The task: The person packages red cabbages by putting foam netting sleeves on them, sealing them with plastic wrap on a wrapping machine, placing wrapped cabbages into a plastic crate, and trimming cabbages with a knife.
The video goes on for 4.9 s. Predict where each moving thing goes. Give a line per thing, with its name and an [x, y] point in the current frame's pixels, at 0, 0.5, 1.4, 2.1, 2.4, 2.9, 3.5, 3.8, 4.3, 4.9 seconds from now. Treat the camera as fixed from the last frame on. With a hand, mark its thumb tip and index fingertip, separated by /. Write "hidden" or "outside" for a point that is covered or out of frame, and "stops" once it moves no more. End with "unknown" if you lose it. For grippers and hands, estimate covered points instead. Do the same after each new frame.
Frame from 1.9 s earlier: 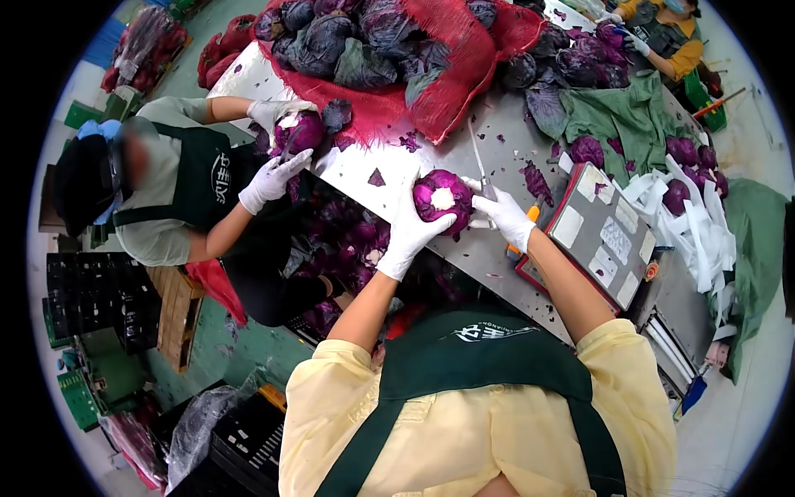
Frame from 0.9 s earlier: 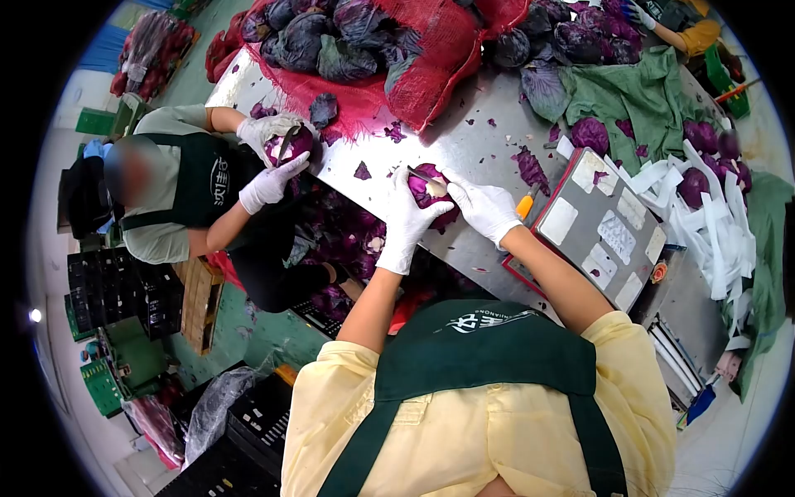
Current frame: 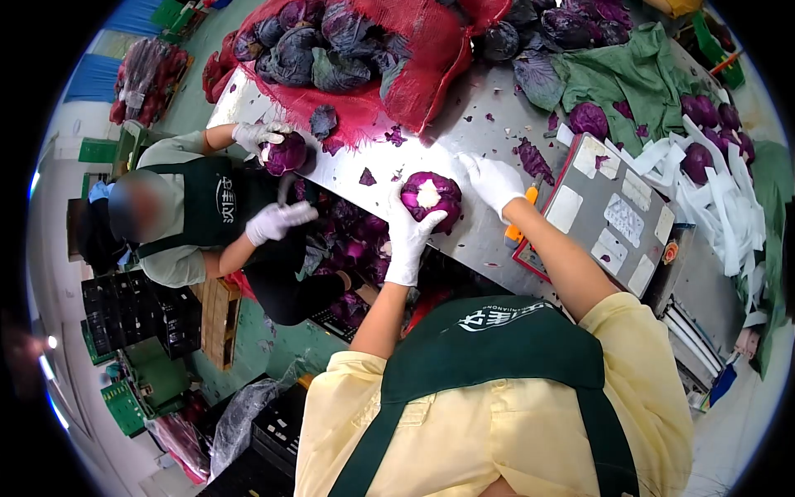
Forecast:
trimmed red cabbage with white stem: [431, 200] [428, 200] [451, 204] [418, 205] [417, 203] [431, 207] [441, 208] [429, 209] [426, 202] [420, 205]
curved knife with wooden handle: [472, 174] [442, 194] [489, 149] [433, 185] [427, 203] [437, 171] [449, 147] [488, 139] [447, 179] [445, 181]
purple cabbage leaf: hidden hidden [475, 176] [486, 230] stops
small purple cabbage leaf: hidden hidden hidden hidden hidden hidden [443, 166] [475, 155] [483, 137] [483, 137]
left hand: [450, 214]/[401, 183] [447, 211]/[399, 181] [471, 218]/[420, 187] [438, 211]/[386, 188] [442, 211]/[399, 191] [449, 219]/[399, 191] [454, 230]/[415, 187] [431, 240]/[404, 190] [434, 208]/[403, 177] [428, 221]/[397, 186]
right hand: [468, 156]/[465, 150] [448, 198]/[440, 176] [478, 149]/[479, 152] [441, 191]/[436, 173] [434, 204]/[425, 177] [435, 176]/[433, 157] [447, 158]/[453, 149] [482, 152]/[492, 145] [441, 192]/[444, 179] [448, 190]/[453, 167]

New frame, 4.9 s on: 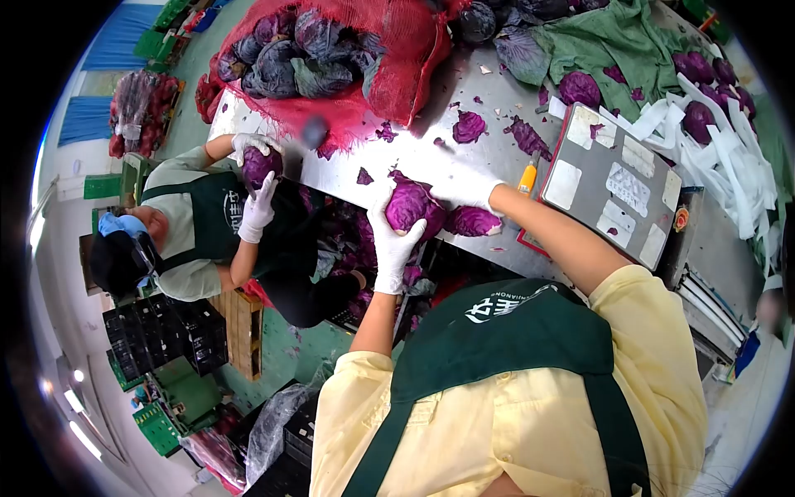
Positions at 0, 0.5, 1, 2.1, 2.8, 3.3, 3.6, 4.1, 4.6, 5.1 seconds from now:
trimmed red cabbage with white stem: [414, 209] [419, 213] [397, 233] [395, 246] [415, 230] [409, 213] [411, 213] [415, 210] [419, 222] [399, 233]
curved knife with wooden handle: [435, 181] [447, 168] [457, 157] [425, 212] [443, 204] [423, 215] [425, 214] [415, 202] [472, 164] [476, 145]
large torn cabbage leaf: hidden [437, 185] [437, 184] [479, 118] stops
cupped purple cabbage leaf: hidden hidden hidden hidden hidden hidden hidden hidden [448, 186] [461, 173]
left hand: [424, 223]/[389, 193] [426, 227]/[394, 197] [391, 230]/[367, 213] [381, 242]/[383, 220] [438, 251]/[380, 222] [436, 222]/[380, 205] [437, 223]/[385, 201] [440, 218]/[384, 202] [429, 243]/[380, 220] [419, 249]/[376, 220]
right hand: [439, 190]/[442, 166] [449, 181]/[448, 179] [460, 177]/[460, 178] [413, 228]/[405, 203] [428, 199]/[435, 217] [431, 215]/[423, 195] [433, 216]/[423, 193] [421, 201]/[414, 180] [464, 157]/[458, 151] [470, 153]/[479, 124]

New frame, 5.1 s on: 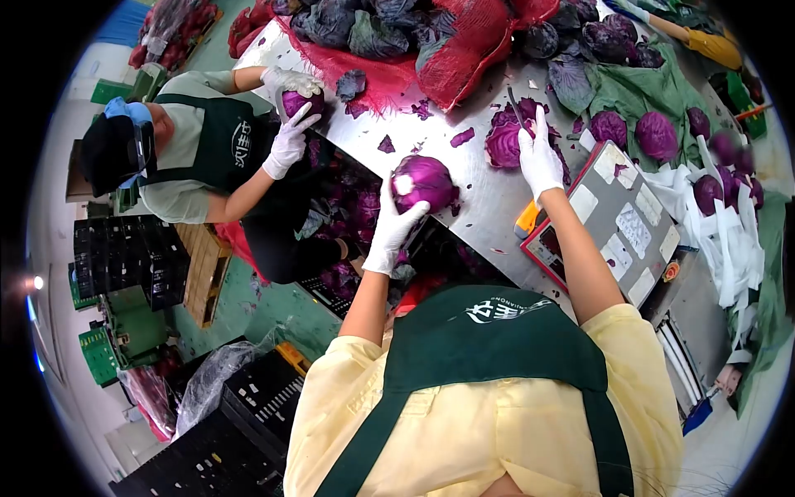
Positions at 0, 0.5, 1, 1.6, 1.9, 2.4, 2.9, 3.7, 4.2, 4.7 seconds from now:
trimmed red cabbage with white stem: [421, 185] [453, 174] [460, 174] [456, 168] [457, 169] [463, 170] [468, 162] [412, 175] [411, 178] [400, 193]
curved knife with wooden handle: [524, 127] [471, 171] [472, 146] [469, 167] [467, 160] [479, 145] [503, 115] [502, 116] [448, 152] [470, 122]
cupped purple cabbage leaf: [504, 145] [529, 126] stops
torn purple cabbage leaf: hidden hidden hidden hidden hidden hidden [498, 143] [486, 123] stops
torn purple cabbage leaf: hidden hidden hidden hidden hidden hidden hidden hidden [429, 162] [452, 145]
left hand: [438, 206]/[400, 166] [467, 188]/[431, 159] [471, 188]/[437, 156] [465, 181]/[436, 154] [469, 185]/[438, 153] [470, 188]/[441, 152] [474, 181]/[449, 131] [414, 180]/[392, 152] [412, 183]/[388, 154] [394, 195]/[380, 171]
right hand: [519, 131]/[532, 110] [478, 173]/[473, 149] [476, 153]/[472, 135] [475, 170]/[470, 140] [474, 160]/[474, 142] [474, 153]/[479, 139] [508, 124]/[511, 130] [492, 128]/[501, 117] [438, 158]/[441, 164] [466, 135]/[468, 134]

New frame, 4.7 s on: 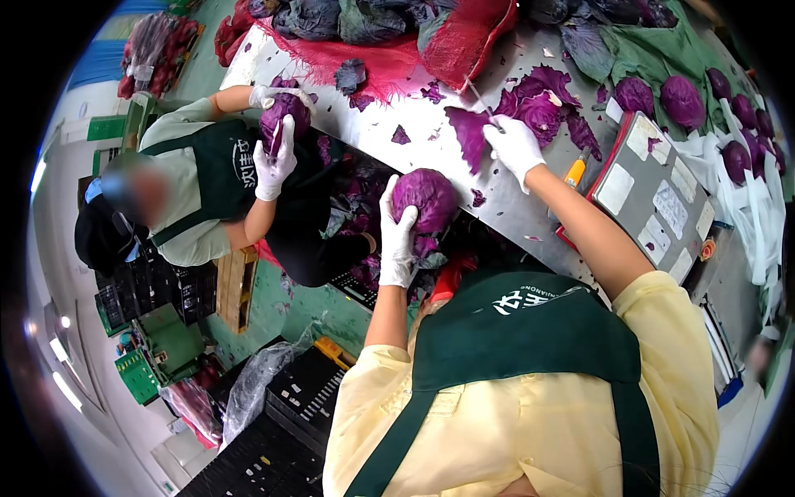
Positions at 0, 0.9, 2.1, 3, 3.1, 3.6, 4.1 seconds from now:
trimmed red cabbage with white stem: [422, 203] [480, 172] [671, 141] [713, 205] [716, 213] [691, 242] [691, 242]
curved knife with wooden handle: [488, 112] [680, 240] [754, 408] hidden hidden hidden hidden
white foam net sleeve: hidden hidden hidden hidden hidden [732, 449] [701, 453]
torn purple cabbage leaf: [470, 134] [497, 98] stops
left hand: [416, 207]/[397, 179] [451, 148]/[500, 151] [758, 251]/[765, 220] [769, 348]/[778, 340] [763, 364]/[769, 355] [736, 416]/[740, 404] [716, 397]/[720, 395]
right hand: [485, 128]/[487, 124] [665, 249]/[662, 216] [746, 418]/[751, 412] unknown

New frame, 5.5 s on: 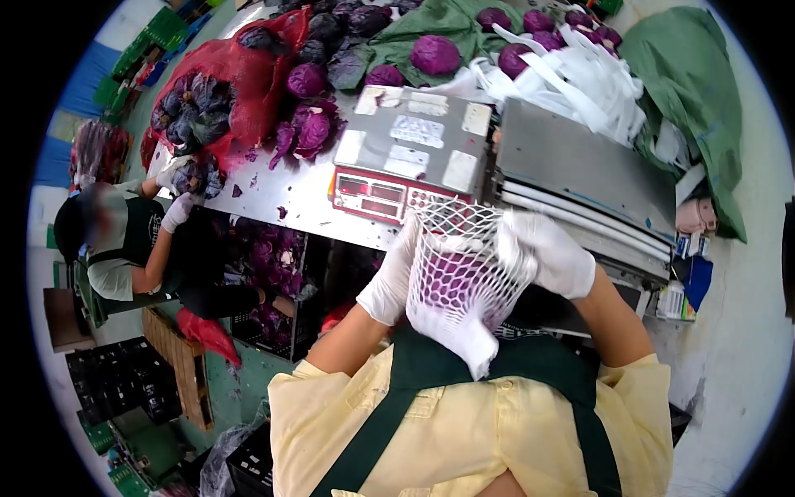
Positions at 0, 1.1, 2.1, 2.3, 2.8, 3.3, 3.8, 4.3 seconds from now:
trimmed red cabbage with white stem: [455, 273] [663, 177] [659, 178] [659, 178] [660, 171] [620, 298] [621, 301] [567, 335]
white foam net sleeve: [460, 281] [667, 185] [658, 182] [658, 182] [660, 172] [620, 298] [621, 301] [567, 335]
sheet of clear plastic wrap: [577, 221] [577, 221] [593, 216] [605, 220] [618, 180] [587, 283] [592, 291] [550, 331]
left hand: [410, 203]/[461, 210] [667, 144]/[663, 139] [591, 200]/[620, 193] [611, 210]/[614, 216] [661, 192]/[663, 136] [629, 263]/[622, 287] [594, 298]/[590, 307] [554, 325]/[556, 330]
right hand: [509, 209]/[506, 242] [684, 147]/[669, 144] [687, 243]/[680, 232] [690, 251]/[689, 251] [667, 182]/[671, 150] [645, 317]/[625, 303] [657, 322]/[647, 329] [592, 342]/[589, 342]

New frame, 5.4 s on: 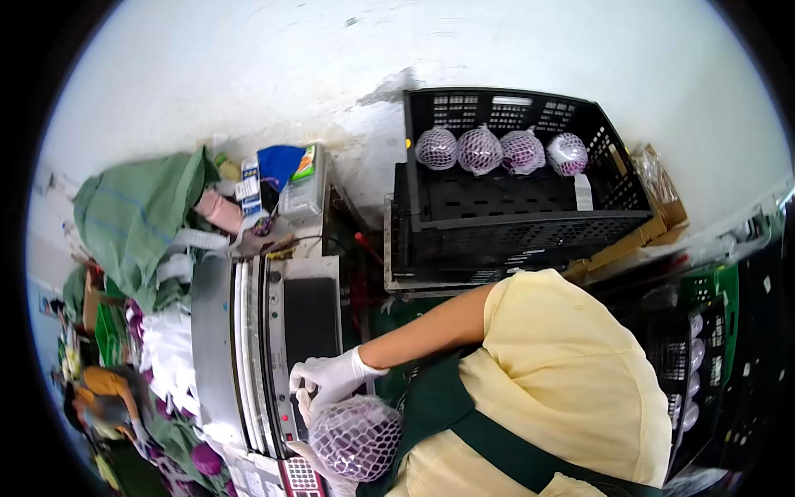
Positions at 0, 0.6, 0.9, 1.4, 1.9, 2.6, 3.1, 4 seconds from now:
trimmed red cabbage with white stem: [355, 437] [477, 180] [448, 181] [508, 195] hidden hidden hidden hidden
white foam net sleeve: [355, 437] [477, 180] [448, 181] [508, 195] hidden hidden hidden hidden
sheet of clear plastic wrap: [355, 437] [477, 180] [448, 181] [508, 195] hidden hidden hidden hidden
round peeled red cabbage: [207, 458] [207, 458] [207, 458] [207, 458] [225, 491] outside outside outside
white foam net sleeve: hidden hidden hidden hidden hidden hidden [197, 429] [298, 492]
left hand: [289, 438]/[311, 401] [416, 180]/[409, 168] [339, 305]/[342, 287] outside [235, 489]/[210, 491] outside outside [316, 496]/[317, 492]
right hand: [317, 413]/[299, 392] [495, 132]/[465, 155] [454, 164]/[448, 157] [462, 157]/[460, 146] [326, 307]/[303, 295] [244, 391]/[228, 392] [198, 422]/[189, 415] [265, 484]/[247, 492]

